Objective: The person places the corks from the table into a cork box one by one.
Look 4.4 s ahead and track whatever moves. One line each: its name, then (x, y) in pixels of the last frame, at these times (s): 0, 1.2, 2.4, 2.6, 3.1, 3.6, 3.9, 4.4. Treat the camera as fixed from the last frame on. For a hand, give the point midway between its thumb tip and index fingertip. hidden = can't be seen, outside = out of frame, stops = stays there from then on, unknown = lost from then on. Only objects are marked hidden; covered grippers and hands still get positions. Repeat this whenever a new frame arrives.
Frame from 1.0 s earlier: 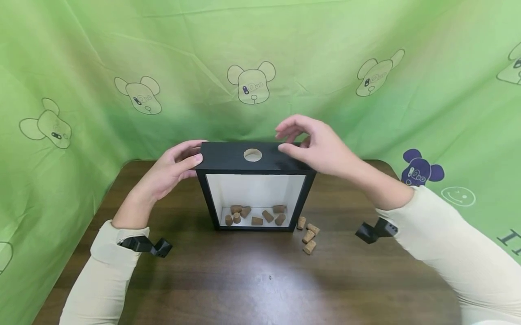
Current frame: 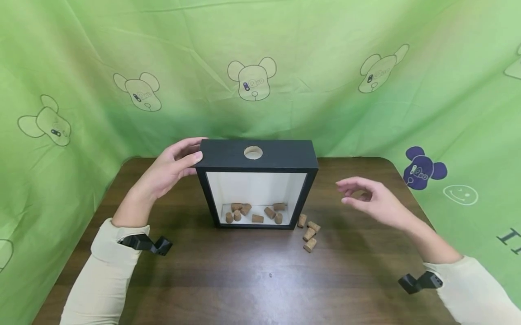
brown cork: (314, 227) (315, 227) (324, 224) (328, 219) (335, 206) (345, 183) (346, 169) (350, 137)
right hand: (353, 192) (331, 226) (337, 223) (341, 216) (348, 202) (358, 180) (361, 166) (365, 135)

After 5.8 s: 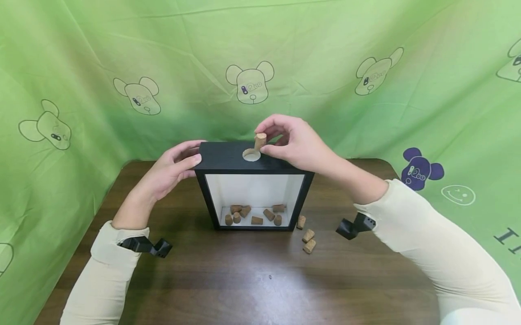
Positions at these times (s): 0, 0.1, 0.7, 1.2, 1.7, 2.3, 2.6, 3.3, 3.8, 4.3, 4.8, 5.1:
brown cork: (260, 143) (255, 144) (252, 188) hidden hidden hidden hidden hidden hidden hidden hidden hidden
right hand: (273, 142) (269, 144) (264, 149) (295, 141) (353, 142) (360, 186) (354, 206) (335, 234) (324, 242) (319, 243) (320, 246) (322, 248)

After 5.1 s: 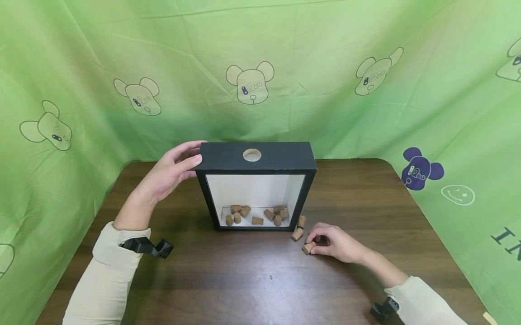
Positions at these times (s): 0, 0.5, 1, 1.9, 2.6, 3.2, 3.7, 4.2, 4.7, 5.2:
brown cork: (309, 247) (320, 244) (336, 231) (358, 188) (349, 156) (335, 139) (295, 140) (260, 146) (254, 149) (263, 211)
right hand: (322, 247) (333, 244) (347, 231) (369, 188) (361, 153) (349, 137) (310, 136) (274, 144) (268, 146) (277, 145)

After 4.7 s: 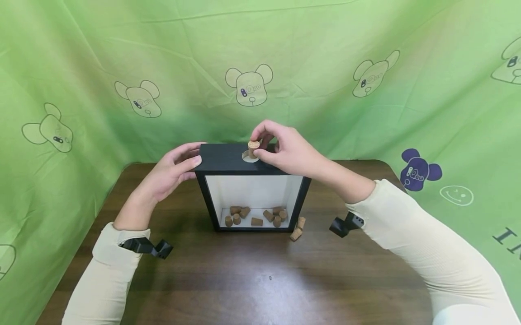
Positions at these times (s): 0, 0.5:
brown cork: (253, 150) (261, 211)

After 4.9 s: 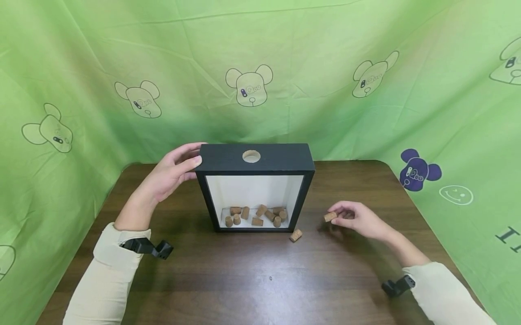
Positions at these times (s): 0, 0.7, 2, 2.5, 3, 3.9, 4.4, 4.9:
brown cork: (331, 217) (359, 187) (287, 142) (258, 147) (252, 198) (255, 215) stops
right hand: (344, 217) (368, 181) (296, 140) (269, 145) (265, 150) (312, 148) (339, 159) (342, 189)

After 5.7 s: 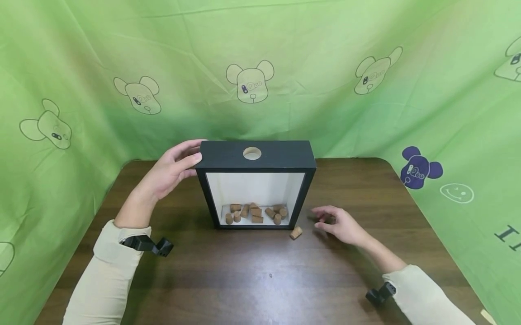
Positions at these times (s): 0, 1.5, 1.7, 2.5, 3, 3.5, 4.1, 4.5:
brown cork: (296, 233) (296, 237) (296, 237) (324, 220) (337, 199) (348, 174) (338, 146) (307, 135)
right hand: (328, 219) (312, 235) (313, 235) (338, 217) (349, 198) (359, 173) (350, 142) (318, 130)

